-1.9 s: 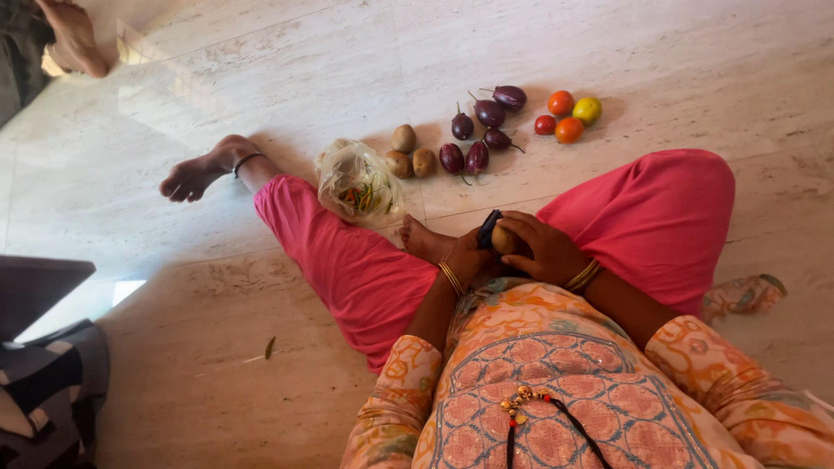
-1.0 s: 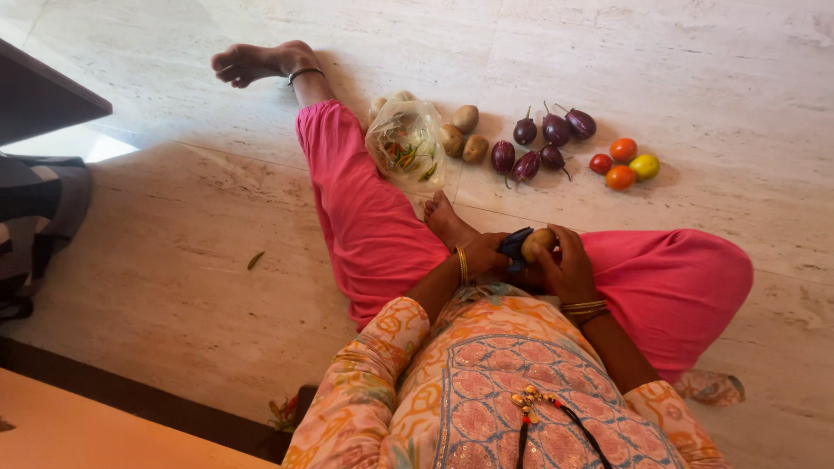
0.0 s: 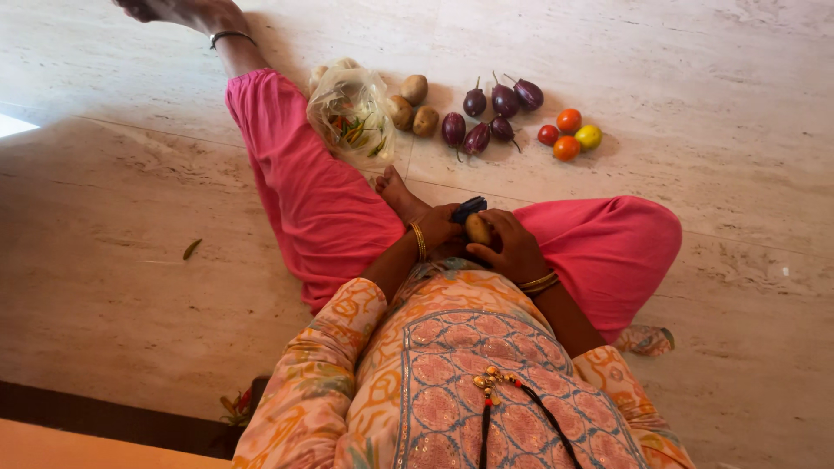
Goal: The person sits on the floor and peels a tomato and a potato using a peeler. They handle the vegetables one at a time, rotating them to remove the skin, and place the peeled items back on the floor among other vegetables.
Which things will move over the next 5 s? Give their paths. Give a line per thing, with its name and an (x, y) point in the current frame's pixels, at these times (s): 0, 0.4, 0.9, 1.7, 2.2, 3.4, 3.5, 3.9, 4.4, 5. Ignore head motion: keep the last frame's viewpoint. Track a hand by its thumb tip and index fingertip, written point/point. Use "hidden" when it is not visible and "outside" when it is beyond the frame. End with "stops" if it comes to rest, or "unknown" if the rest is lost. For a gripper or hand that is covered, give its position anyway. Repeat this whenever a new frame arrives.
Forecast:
right hand: (474, 245)/(485, 210) (475, 247)/(485, 211) (487, 234)/(492, 215) (500, 220)/(498, 213) (501, 219)/(497, 215) (493, 225)/(498, 213) (492, 227)/(497, 214) (493, 229)/(497, 212) (481, 242)/(501, 203) (478, 250)/(490, 211)

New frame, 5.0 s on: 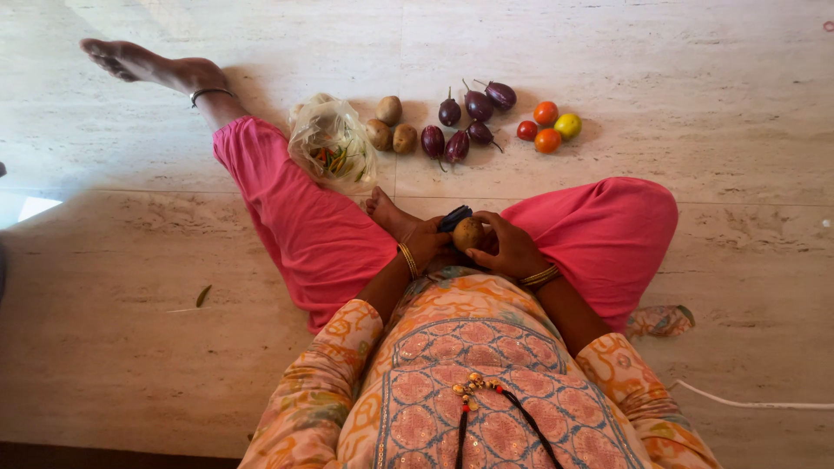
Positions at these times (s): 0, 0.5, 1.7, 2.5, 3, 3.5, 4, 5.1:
brown potato: (468, 234) (474, 227) (473, 250) (480, 238) (484, 237) (474, 241) (486, 229) (465, 242)
right hand: (469, 257)/(475, 216) (467, 250)/(481, 210) (478, 243)/(486, 222) (476, 255)/(482, 224) (489, 233)/(492, 218) (472, 254)/(481, 226) (482, 237)/(491, 212) (470, 257)/(475, 226)

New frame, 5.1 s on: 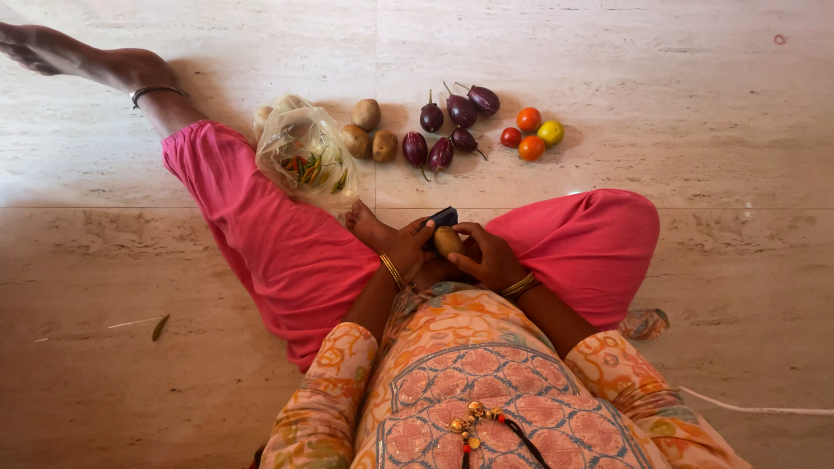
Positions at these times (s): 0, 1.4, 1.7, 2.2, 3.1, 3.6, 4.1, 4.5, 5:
brown potato: (447, 241) (446, 234) (454, 224) (447, 237) (443, 231) (442, 240) (442, 239) (454, 229) (437, 248)
right hand: (453, 257)/(456, 224) (456, 236)/(458, 221) (454, 237)/(463, 208) (444, 246)/(454, 222) (446, 244)/(457, 215) (446, 259)/(449, 226) (446, 258)/(445, 226) (451, 245)/(456, 213) (445, 264)/(438, 231)

